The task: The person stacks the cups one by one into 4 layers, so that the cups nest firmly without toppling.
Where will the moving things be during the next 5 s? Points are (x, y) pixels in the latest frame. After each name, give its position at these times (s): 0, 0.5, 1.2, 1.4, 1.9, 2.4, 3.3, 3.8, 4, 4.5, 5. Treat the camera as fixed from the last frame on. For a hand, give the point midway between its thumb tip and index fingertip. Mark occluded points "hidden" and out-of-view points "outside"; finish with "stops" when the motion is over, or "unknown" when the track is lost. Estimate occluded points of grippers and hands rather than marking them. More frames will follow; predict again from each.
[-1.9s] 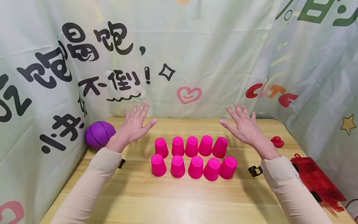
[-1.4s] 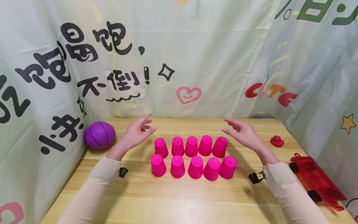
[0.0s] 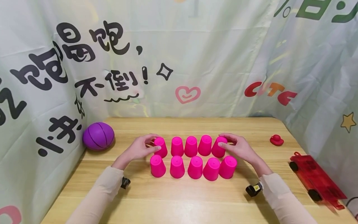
pink plastic cup: (161, 147) (162, 136) (168, 119) (170, 118) (177, 119) (180, 122) stops
pink plastic cup: (219, 147) (219, 147) (219, 147) (219, 147) (219, 147) (219, 147) (219, 147) (219, 148) (220, 146) (216, 126) (200, 119)
left hand: (162, 144) (164, 132) (171, 115) (172, 113) (180, 115) (183, 118) (177, 115) (177, 133) (180, 141) (181, 143) (181, 144)
right hand: (223, 140) (223, 141) (223, 141) (223, 141) (223, 141) (223, 141) (223, 141) (224, 143) (225, 142) (220, 122) (202, 115)

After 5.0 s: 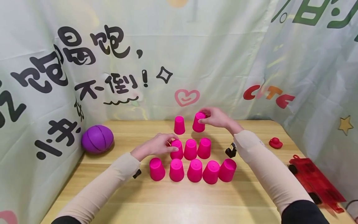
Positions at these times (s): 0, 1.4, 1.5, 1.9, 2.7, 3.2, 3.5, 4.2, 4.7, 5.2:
pink plastic cup: (199, 122) (191, 127) stops
pink plastic cup: (177, 149) (177, 149) (176, 149) (176, 149) (169, 139) (164, 126) (164, 125) (167, 125) stops
left hand: (181, 146) (181, 146) (181, 146) (181, 146) (173, 136) (167, 122) (167, 122) (170, 123) stops
right hand: (201, 118) (193, 122) (193, 122) (193, 122) (204, 117) (219, 137) (226, 149) (230, 161) (229, 166) (229, 170)

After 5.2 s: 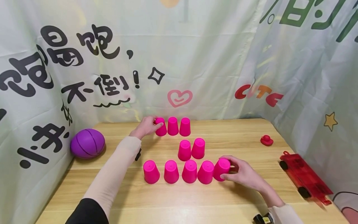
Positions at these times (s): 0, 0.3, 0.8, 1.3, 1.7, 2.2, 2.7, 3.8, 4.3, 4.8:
pink plastic cup: (222, 169) (222, 169) (223, 151) (214, 135) (207, 130) (202, 129) (200, 129) stops
pink plastic cup: (151, 172) (151, 172) (151, 172) (151, 172) (151, 172) (151, 172) (151, 171) (151, 172) (151, 164) (154, 138)
left hand: (164, 124) (163, 120) (153, 119) (152, 135) (153, 149) (155, 164) (155, 168) (155, 171) (156, 162) (159, 137)
right hand: (223, 169) (224, 168) (226, 150) (217, 133) (208, 128) (205, 126) (202, 126) (199, 125) (205, 122) (208, 130)

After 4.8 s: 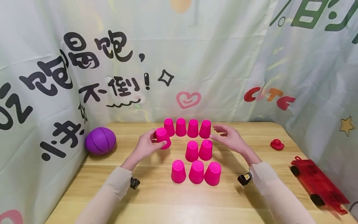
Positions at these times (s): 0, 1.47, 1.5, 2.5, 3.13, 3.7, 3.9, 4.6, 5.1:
pink plastic cup: (163, 138) (172, 114) stops
pink plastic cup: (206, 150) (206, 151) (206, 151) (206, 150) (205, 145) (205, 128) (205, 124) (204, 117) (203, 116)
left hand: (167, 137) (176, 112) (176, 112) (177, 111) (166, 114) (167, 134) (171, 144) (180, 163) (182, 167)
right hand: (215, 132) (208, 146) (208, 146) (208, 146) (209, 143) (208, 127) (208, 122) (206, 116) (205, 115)

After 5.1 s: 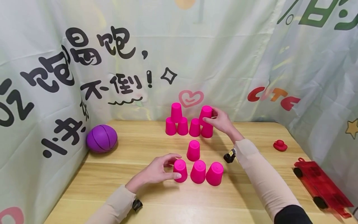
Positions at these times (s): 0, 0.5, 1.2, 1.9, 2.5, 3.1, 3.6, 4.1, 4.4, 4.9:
pink plastic cup: (180, 170) (180, 171) (180, 170) (176, 150) (182, 133) (188, 122) (191, 115) (193, 110) (192, 111) (191, 112)
left hand: (184, 167) (186, 169) (185, 169) (181, 148) (186, 130) (193, 118) (196, 111) (198, 106) stops
right hand: (208, 114) (208, 113) (210, 112) (217, 132) (218, 156) (217, 168) (217, 171) stops

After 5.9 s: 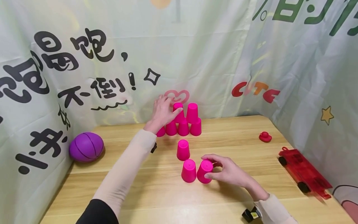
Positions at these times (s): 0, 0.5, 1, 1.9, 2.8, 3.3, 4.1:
pink plastic cup: (205, 172) (204, 168) (204, 144) (194, 108) (189, 98) (186, 97) (186, 96)
left hand: (181, 103) (176, 117) (182, 139) (188, 147) stops
right hand: (206, 168) (204, 170) (205, 144) (196, 107) (191, 97) (188, 94) (188, 93)

